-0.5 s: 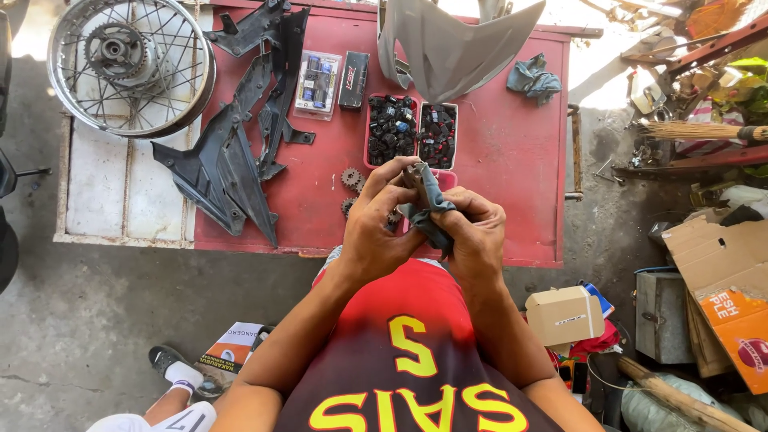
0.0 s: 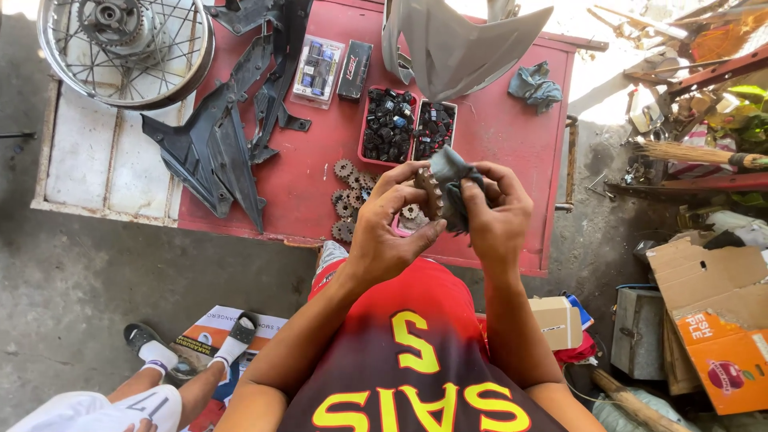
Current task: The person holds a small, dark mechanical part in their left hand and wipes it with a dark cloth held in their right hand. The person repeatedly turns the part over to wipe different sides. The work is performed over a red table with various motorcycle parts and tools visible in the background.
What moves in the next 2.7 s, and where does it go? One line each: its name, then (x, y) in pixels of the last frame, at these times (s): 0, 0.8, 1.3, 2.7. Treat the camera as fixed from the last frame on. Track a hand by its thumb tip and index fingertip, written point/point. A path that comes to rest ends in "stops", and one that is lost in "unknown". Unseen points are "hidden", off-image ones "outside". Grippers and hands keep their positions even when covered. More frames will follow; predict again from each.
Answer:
small dark metal sprocket: (431, 194) (426, 191) (416, 190) (410, 190)
dark grey-blue cloth: (454, 187) (445, 230) (437, 225) (429, 222)
left hand: (444, 221)/(433, 201) (438, 215)/(428, 201) (433, 216)/(421, 204) (421, 207)/(423, 196)
right hand: (469, 181)/(470, 168) (444, 210)/(438, 191) (433, 207)/(432, 202) (419, 210)/(422, 195)

